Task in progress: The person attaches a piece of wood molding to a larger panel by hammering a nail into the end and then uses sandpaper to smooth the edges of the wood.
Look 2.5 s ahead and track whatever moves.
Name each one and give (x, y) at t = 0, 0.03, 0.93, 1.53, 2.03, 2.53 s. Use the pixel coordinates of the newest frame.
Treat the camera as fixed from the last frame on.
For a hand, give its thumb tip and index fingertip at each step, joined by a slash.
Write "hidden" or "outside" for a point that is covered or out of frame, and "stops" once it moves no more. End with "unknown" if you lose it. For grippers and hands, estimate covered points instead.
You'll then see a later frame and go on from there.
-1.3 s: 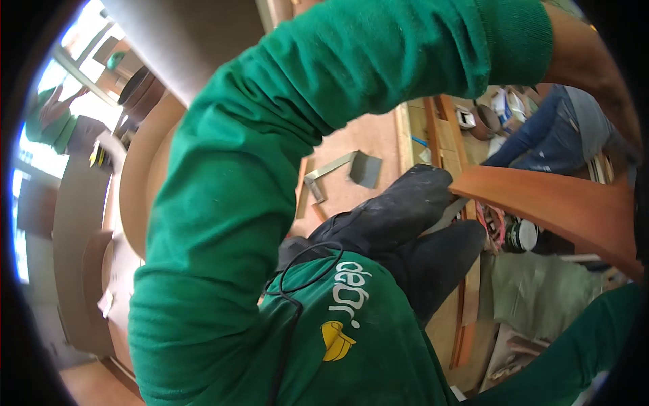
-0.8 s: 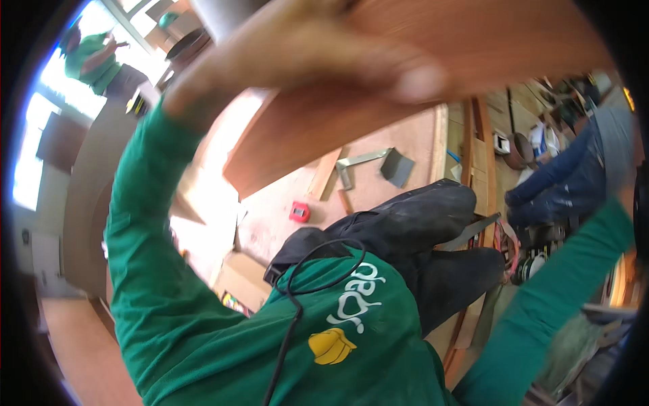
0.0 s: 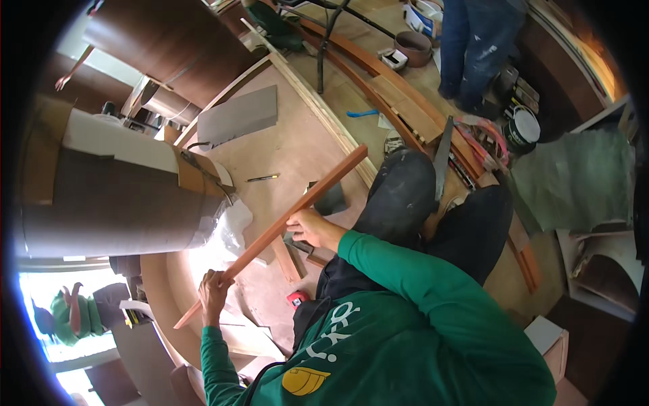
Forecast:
reddish-brown curved wood molding piece: (272, 233) (272, 235) (286, 233) (303, 214) stops
left hand: (233, 282)/(225, 276) (232, 283)/(225, 277) (258, 270)/(239, 248) (374, 86)/(372, 68) (409, 122)/(401, 112) (444, 171)/(438, 162)
right hand: (286, 217)/(284, 214) (286, 221)/(283, 217) (403, 214)/(375, 215) (452, 132)/(454, 139) (473, 200)/(476, 207) (470, 174)/(475, 184)

